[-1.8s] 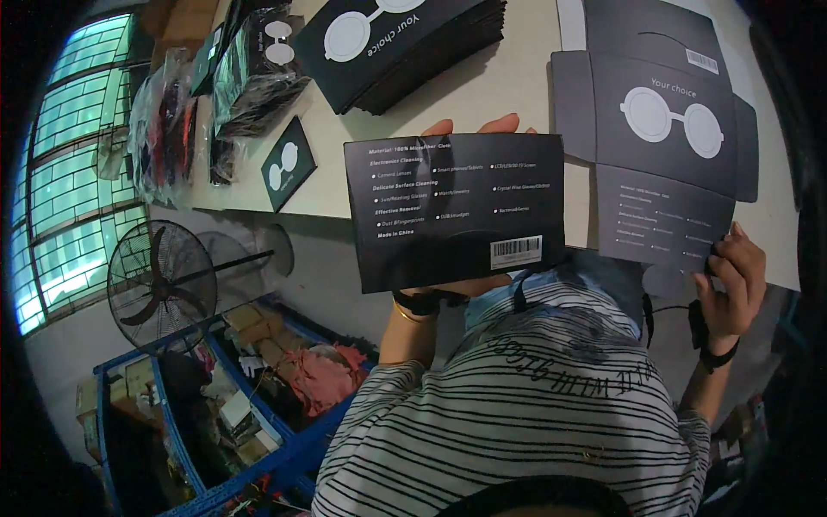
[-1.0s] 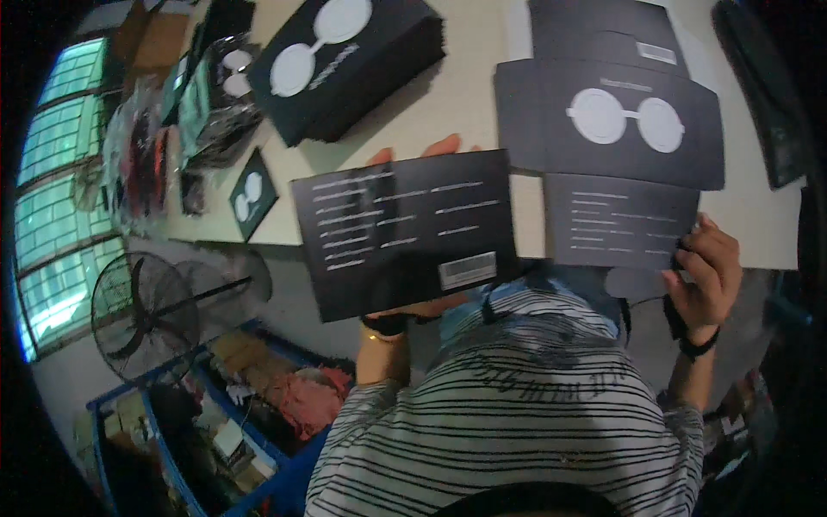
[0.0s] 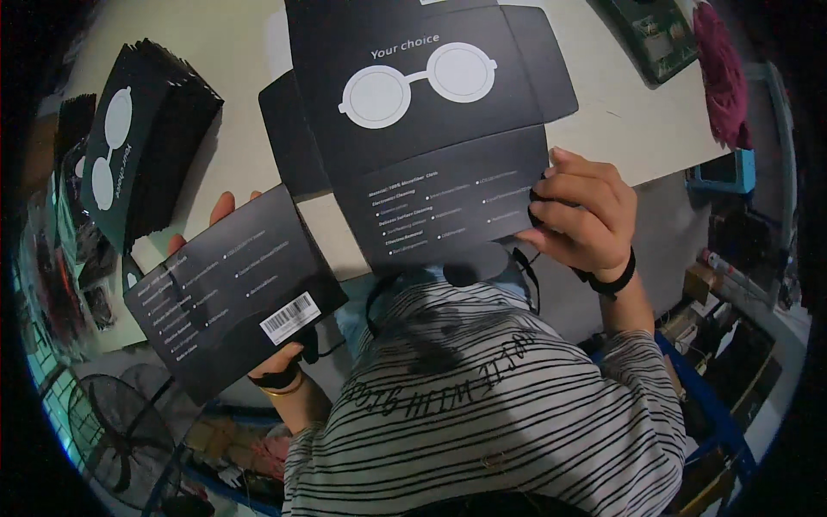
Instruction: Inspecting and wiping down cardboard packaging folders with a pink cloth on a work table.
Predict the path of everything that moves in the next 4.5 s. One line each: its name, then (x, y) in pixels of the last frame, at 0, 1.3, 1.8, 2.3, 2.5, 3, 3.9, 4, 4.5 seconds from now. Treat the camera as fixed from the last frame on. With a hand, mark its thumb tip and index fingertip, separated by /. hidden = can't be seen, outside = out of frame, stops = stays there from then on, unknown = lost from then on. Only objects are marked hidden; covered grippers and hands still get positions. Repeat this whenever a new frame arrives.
folded black cardboard folder with glasses print: (235, 292) (225, 296) (218, 302) (227, 307) (224, 322) (136, 306) stops
unfolded black folder blank with glasses print: (419, 93) (403, 88) (655, 38) (451, 6) (415, 51) (415, 51) (441, 136) (437, 140) (422, 159)
unfolded black folder blank with glasses print: (277, 41) (277, 41) (277, 41) (277, 41) (277, 41) (277, 41) (529, 256) (529, 256) (511, 272)
left hand: (199, 327)/(171, 229) (295, 358)/(184, 226) (279, 385)/(184, 225) (282, 373)/(192, 219) (276, 381)/(203, 234) (162, 330)/(114, 308) (219, 283)/(237, 215) (237, 260)/(254, 211) (274, 244)/(264, 228)
right hand: (519, 225)/(542, 207) (562, 192)/(566, 167) (688, 167)/(690, 157) (522, 165)/(478, 131) (509, 200)/(459, 163) (513, 221)/(486, 151) (630, 160)/(625, 137) (623, 154)/(612, 133) (634, 148)/(604, 129)

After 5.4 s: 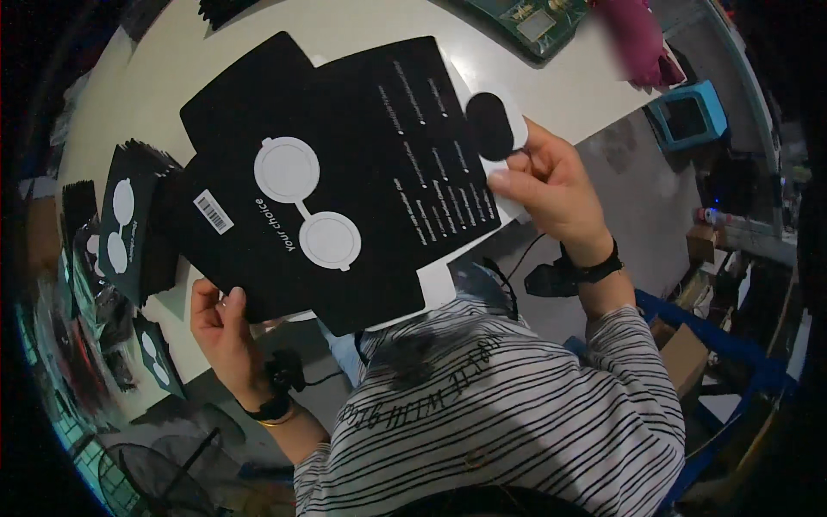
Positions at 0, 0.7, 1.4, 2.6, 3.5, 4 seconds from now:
unfolded black folder blank with glasses print: (311, 203) (109, 302) (269, 290) (270, 268) (265, 282) (270, 284)
unfolded black folder blank with glasses print: (437, 284) (402, 60) (358, 147) (340, 147) stops
left hand: (234, 290)/(222, 275) (162, 386)/(148, 379) (158, 308)/(148, 287) (156, 280)/(150, 254) (162, 285)/(153, 264) (167, 285)/(159, 267)
right hand: (493, 171)/(470, 124) (506, 188)/(477, 165) (491, 198)/(464, 179) (493, 229)/(469, 172) (488, 255)/(469, 185) (485, 257)/(465, 186)

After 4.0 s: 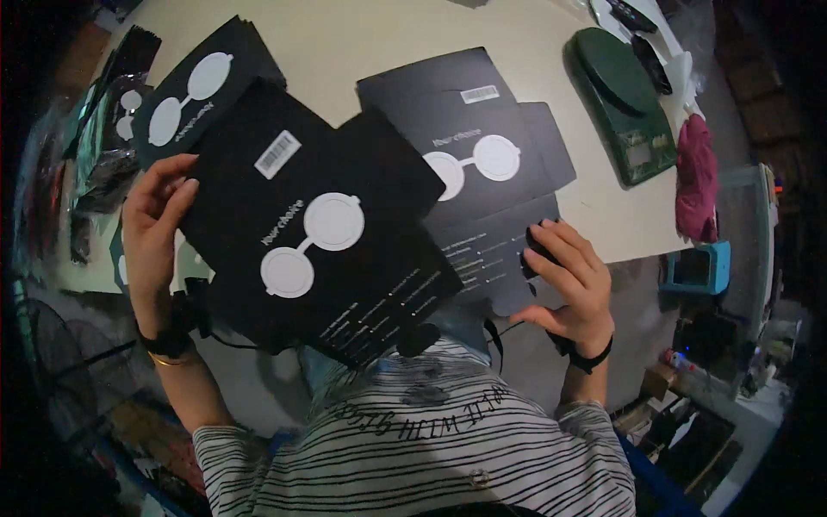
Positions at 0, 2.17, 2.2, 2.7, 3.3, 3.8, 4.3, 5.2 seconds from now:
folded black cardboard folder with glasses print: (119, 258) (119, 258) (119, 258) (126, 237) (184, 311) (208, 308) (212, 304) (214, 298)
unfolded black folder blank with glasses print: (314, 246) (376, 265) stops
left hand: (194, 184)/(195, 159) (169, 225)/(142, 188) (152, 228)/(122, 192) (151, 259)/(108, 215) (168, 328)/(192, 206) (214, 296)/(198, 212) (233, 312)/(197, 210) (224, 291)/(206, 214)
right hand: (514, 317)/(533, 252) (494, 332)/(500, 253) stops

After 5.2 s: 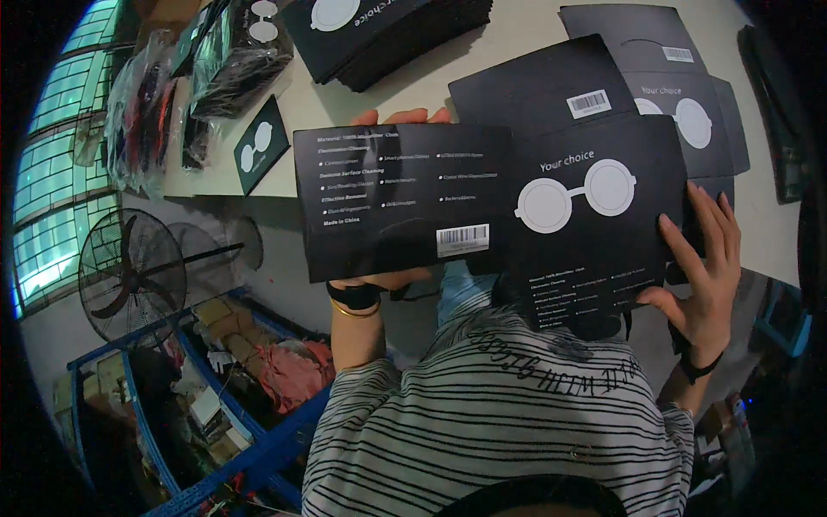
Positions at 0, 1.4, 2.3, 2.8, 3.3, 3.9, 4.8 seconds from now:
folded black cardboard folder with glasses print: (403, 200) (403, 189) (216, 135) (229, 136) (257, 146) (255, 174) (440, 198)
left hand: (397, 197)/(378, 112) (411, 262)/(349, 105) (238, 146)/(199, 110) (244, 151)/(208, 120) (263, 179)/(243, 127) (270, 189)/(229, 128) (472, 254)/(357, 133)

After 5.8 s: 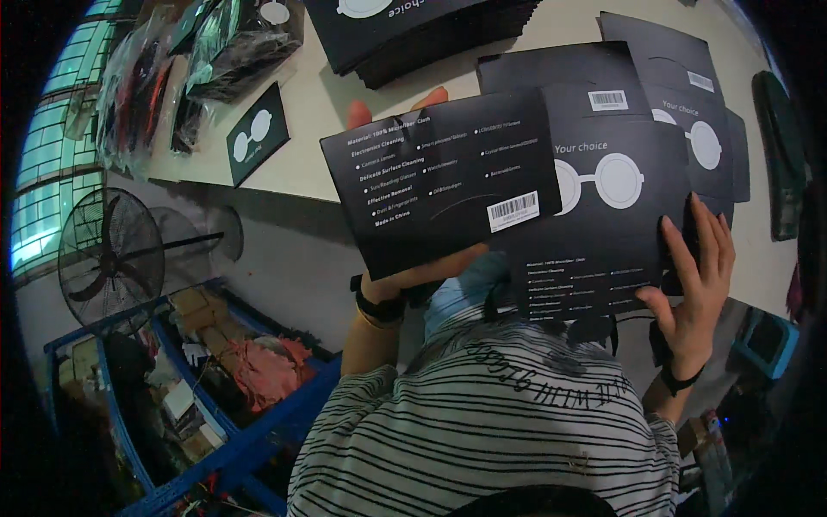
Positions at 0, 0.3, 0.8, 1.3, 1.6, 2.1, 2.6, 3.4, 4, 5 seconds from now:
folded black cardboard folder with glasses print: (442, 178) (442, 169) (360, 165) (350, 157) (360, 154) (362, 153) (412, 144) (407, 147) (407, 150) (358, 154)
unfolded black folder blank with glasses print: (691, 142) (691, 142) (714, 147) (706, 147) stops
left hand: (500, 263)/(385, 104) (473, 270)/(445, 178) (363, 239)/(365, 222) (355, 239)/(352, 217) (369, 244)/(367, 220) (372, 238)/(368, 217) (461, 209)/(372, 95) (451, 221)/(326, 91) (456, 218)/(325, 93) (368, 248)/(367, 225)
right hand: (639, 292)/(671, 220) (640, 291)/(678, 216) (675, 281)/(709, 221) (666, 279)/(703, 221) (697, 270)/(721, 236) (678, 272)/(699, 234) (689, 274)/(709, 235) (693, 267)/(708, 231) (687, 268)/(706, 227) (673, 269)/(692, 235)

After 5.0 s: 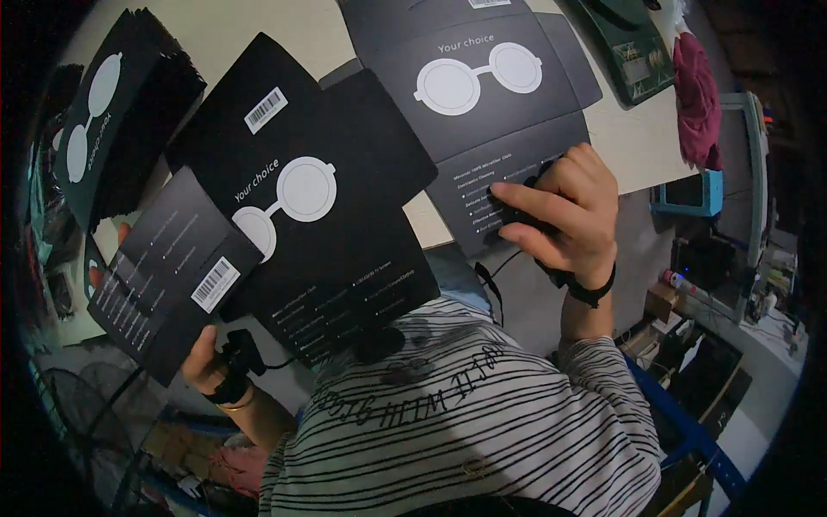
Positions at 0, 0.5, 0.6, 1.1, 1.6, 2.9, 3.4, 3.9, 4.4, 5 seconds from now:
folded black cardboard folder with glasses print: (172, 274) (180, 274) (192, 263) (173, 282) (173, 281) (186, 262) (188, 260) (189, 260) stops
left hand: (224, 349)/(210, 331) (233, 355)/(220, 328) (226, 337)/(191, 287) (232, 328)/(109, 261) (244, 316)/(107, 263) (253, 321)/(216, 314) (249, 322)/(241, 318) (252, 316)/(241, 310) (254, 317)/(236, 306) (253, 312)/(228, 297)
right hand: (504, 235)/(508, 190) (504, 238)/(504, 184) (515, 238)/(519, 175) (526, 222)/(525, 168) (528, 223)/(524, 170) (528, 223)/(525, 165) (525, 223)/(523, 165) (526, 223)/(523, 165) (529, 220)/(527, 165) (537, 216)/(532, 163)

